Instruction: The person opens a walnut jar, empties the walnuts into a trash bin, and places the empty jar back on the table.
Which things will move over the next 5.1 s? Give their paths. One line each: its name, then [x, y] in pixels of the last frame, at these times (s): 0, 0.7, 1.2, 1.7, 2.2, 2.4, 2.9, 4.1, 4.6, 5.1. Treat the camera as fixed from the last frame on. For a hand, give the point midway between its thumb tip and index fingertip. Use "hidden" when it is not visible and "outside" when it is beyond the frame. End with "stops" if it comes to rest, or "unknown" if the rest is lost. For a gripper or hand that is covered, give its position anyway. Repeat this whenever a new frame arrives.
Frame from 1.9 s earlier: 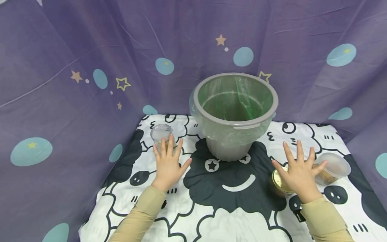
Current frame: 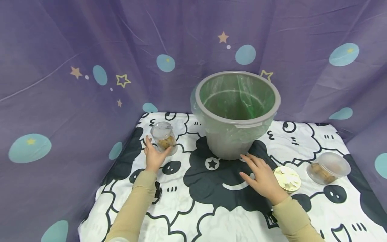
tall clear plastic jar: [164, 138] [164, 138] [164, 137] [166, 140] [174, 145] [179, 148] [192, 159] [204, 166] stops
clear round jar lid: [161, 130] [162, 130] [162, 130] [164, 132] [174, 137] [182, 142] [197, 155] [212, 164] [215, 163] [216, 165]
bunch of walnuts: [166, 143] [165, 143] [164, 142] [167, 144] [173, 149] [177, 152] [191, 161] [199, 169] stops
left hand: [154, 141] [158, 139] [160, 138] [162, 140] [170, 145] [176, 149] [188, 159] [200, 166] stops
right hand: [236, 164] [221, 165] [209, 166] [206, 166] [206, 163] [202, 160] [198, 161] [203, 163] stops

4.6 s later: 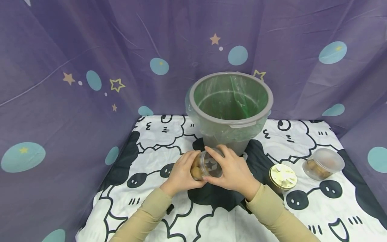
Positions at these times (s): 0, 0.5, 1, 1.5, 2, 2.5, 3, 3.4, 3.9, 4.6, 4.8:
tall clear plastic jar: [203, 167] [203, 168] [202, 170] [203, 171] [204, 172] [205, 172] [207, 176] [206, 175] stops
clear round jar lid: [211, 164] [212, 165] [212, 168] [213, 169] [214, 169] [216, 169] [217, 174] [218, 171] stops
bunch of walnuts: [197, 171] [197, 171] [198, 173] [199, 174] [200, 175] [201, 175] [203, 178] [202, 178] [202, 176] stops
left hand: [199, 166] [199, 166] [199, 168] [201, 170] [203, 171] [204, 171] [207, 176] [204, 175] [204, 172] [204, 172] unknown
right hand: [200, 163] [201, 164] [201, 167] [202, 169] [203, 170] [205, 169] [206, 178] [208, 179] [210, 163] [210, 171] [211, 174]

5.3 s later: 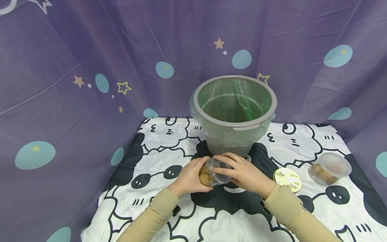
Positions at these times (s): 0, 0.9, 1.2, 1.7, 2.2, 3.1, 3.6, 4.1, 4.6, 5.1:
clear round jar lid: [221, 169] [222, 171] [222, 171] [222, 172] [223, 172] [223, 171] [225, 173] [225, 172] [227, 169] [235, 167]
right hand: [216, 174] [215, 166] [212, 168] [213, 172] [213, 171] [213, 171] [215, 175] [217, 178] [220, 173] [228, 169]

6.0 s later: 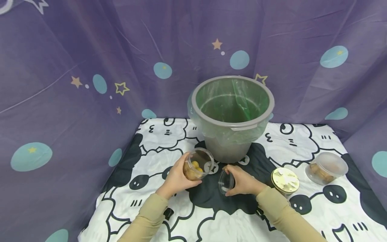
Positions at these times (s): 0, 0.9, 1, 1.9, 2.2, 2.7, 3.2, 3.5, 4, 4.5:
right hand: [222, 185] [222, 185] [223, 186] [223, 187] [224, 187] [226, 183] [230, 170] [240, 159] [261, 139] [257, 121]

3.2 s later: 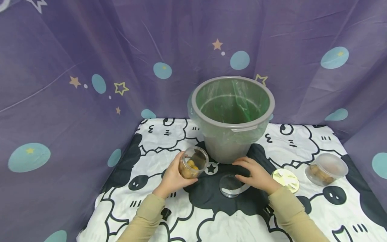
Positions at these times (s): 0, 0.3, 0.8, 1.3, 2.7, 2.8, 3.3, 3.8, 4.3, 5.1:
tall clear plastic jar: [192, 165] [192, 165] [190, 164] [192, 163] [182, 155] [180, 153] [176, 139] [173, 122] [179, 104] [191, 96]
bunch of walnuts: [189, 169] [189, 169] [187, 168] [189, 168] [179, 159] [177, 157] [174, 143] [170, 127] [176, 113] [184, 103]
left hand: [187, 165] [187, 165] [186, 164] [187, 164] [177, 156] [175, 154] [171, 140] [168, 123] [175, 106] [184, 98]
right hand: [230, 171] [240, 160] [261, 140] [258, 122] [244, 125] stops

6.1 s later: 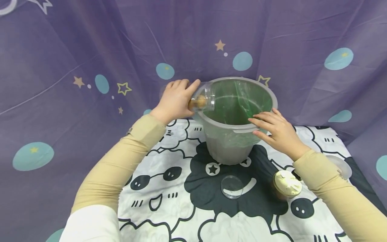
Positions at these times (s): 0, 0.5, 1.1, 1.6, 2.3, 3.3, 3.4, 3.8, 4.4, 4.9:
bunch of walnuts: [198, 103] [202, 103] [202, 103] [204, 102] [203, 104] [202, 102] [204, 103] [207, 105] hidden hidden
left hand: [191, 96] [193, 96] [194, 96] [195, 95] [195, 96] [195, 86] [196, 86] [201, 89] [200, 89] [198, 91]

